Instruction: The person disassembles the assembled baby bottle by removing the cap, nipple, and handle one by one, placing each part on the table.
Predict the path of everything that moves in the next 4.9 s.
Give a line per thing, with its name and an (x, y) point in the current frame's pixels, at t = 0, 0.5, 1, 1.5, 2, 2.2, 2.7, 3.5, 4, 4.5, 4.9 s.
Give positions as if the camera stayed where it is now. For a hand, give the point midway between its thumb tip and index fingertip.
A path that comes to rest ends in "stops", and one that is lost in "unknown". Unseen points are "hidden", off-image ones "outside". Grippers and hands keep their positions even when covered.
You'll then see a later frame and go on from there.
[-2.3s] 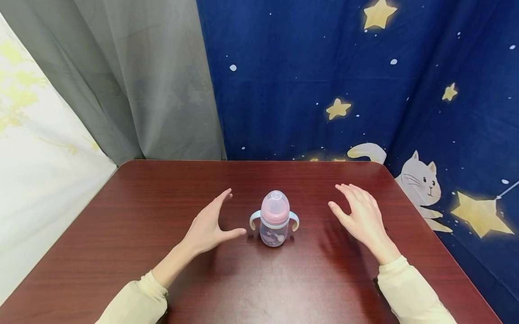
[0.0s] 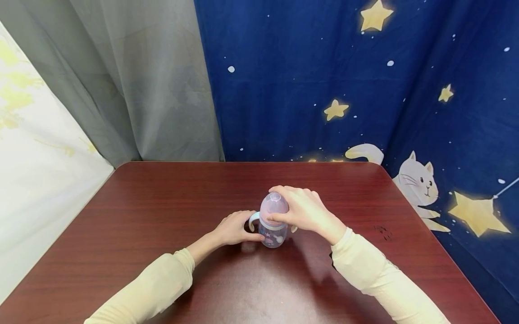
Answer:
clear baby bottle with blue handles: (273, 235) (268, 233) (260, 235) (259, 239) (258, 245) (258, 245) (257, 249) (253, 253) (247, 255) (239, 248) (238, 240)
translucent dome cap: (274, 205) (280, 205) (286, 208) (292, 216) (295, 230) (296, 232) (299, 235) (300, 242) (305, 240) (321, 222) (333, 211)
nipple with pink screw ring: (274, 214) (277, 213) (280, 215) (284, 220) (286, 232) (287, 233) (289, 238) (290, 245) (283, 246) (276, 239) (272, 227)
left hand: (258, 232) (260, 229) (260, 233) (258, 237) (257, 243) (257, 244) (257, 248) (254, 253) (246, 257) (241, 249) (240, 241)
right hand: (264, 204) (272, 205) (282, 207) (285, 216) (281, 233) (282, 234) (286, 239) (288, 245) (297, 243) (310, 225) (323, 213)

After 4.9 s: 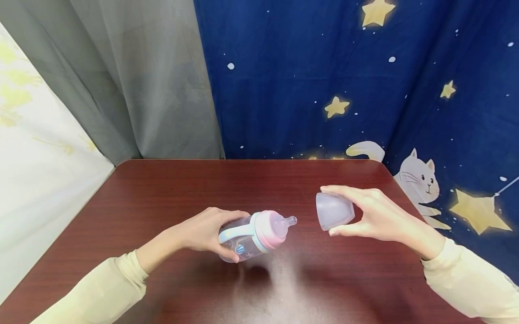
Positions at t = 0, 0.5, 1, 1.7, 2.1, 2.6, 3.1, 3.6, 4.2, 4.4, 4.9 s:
translucent dome cap: (334, 211) (357, 199) (367, 196) (372, 206) (371, 217) (372, 222) (370, 223) (369, 224) (369, 228) stops
right hand: (324, 213) (347, 202) (361, 199) (365, 210) (364, 220) (365, 224) (363, 224) (362, 226) (363, 229) stops

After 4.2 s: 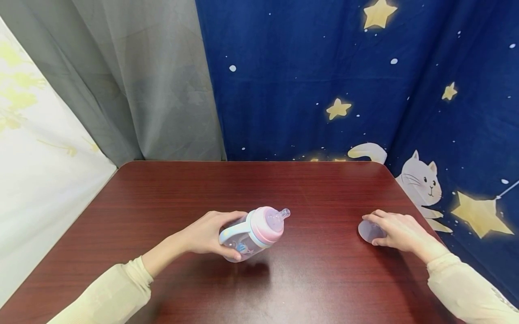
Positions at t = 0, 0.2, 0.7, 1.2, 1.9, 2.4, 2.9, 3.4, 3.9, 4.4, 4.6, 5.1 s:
clear baby bottle with blue handles: (240, 238) (240, 238) (240, 239) (240, 239) (240, 239) (240, 239) (242, 240) (243, 240) (245, 239) (247, 240) (248, 240) (251, 241)
nipple with pink screw ring: (269, 223) (269, 223) (269, 223) (269, 223) (270, 224) (270, 224) (272, 225) (273, 225) (276, 225) (277, 225) (278, 226) (280, 229)
left hand: (241, 239) (241, 239) (241, 239) (241, 239) (241, 239) (242, 239) (243, 240) (244, 240) (247, 240) (248, 240) stops
right hand: (365, 232) (365, 233) (364, 234) (364, 235) (364, 232) (366, 214) (351, 205) (333, 195) (310, 193) (288, 205) (286, 207) (273, 223)

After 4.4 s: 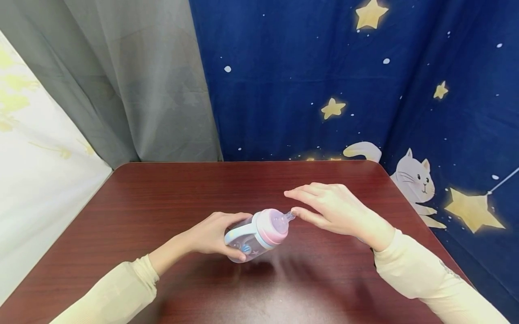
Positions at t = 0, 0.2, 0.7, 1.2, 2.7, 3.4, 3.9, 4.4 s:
nipple with pink screw ring: (274, 225) (275, 226) (277, 229) (279, 230) (283, 236) (283, 238) (284, 238) (285, 233)
left hand: (246, 241) (246, 241) (249, 242) (250, 241) (252, 244) stops
right hand: (285, 205) (283, 207) (270, 223) (267, 229) (272, 239) (274, 246) (276, 245) (278, 234)

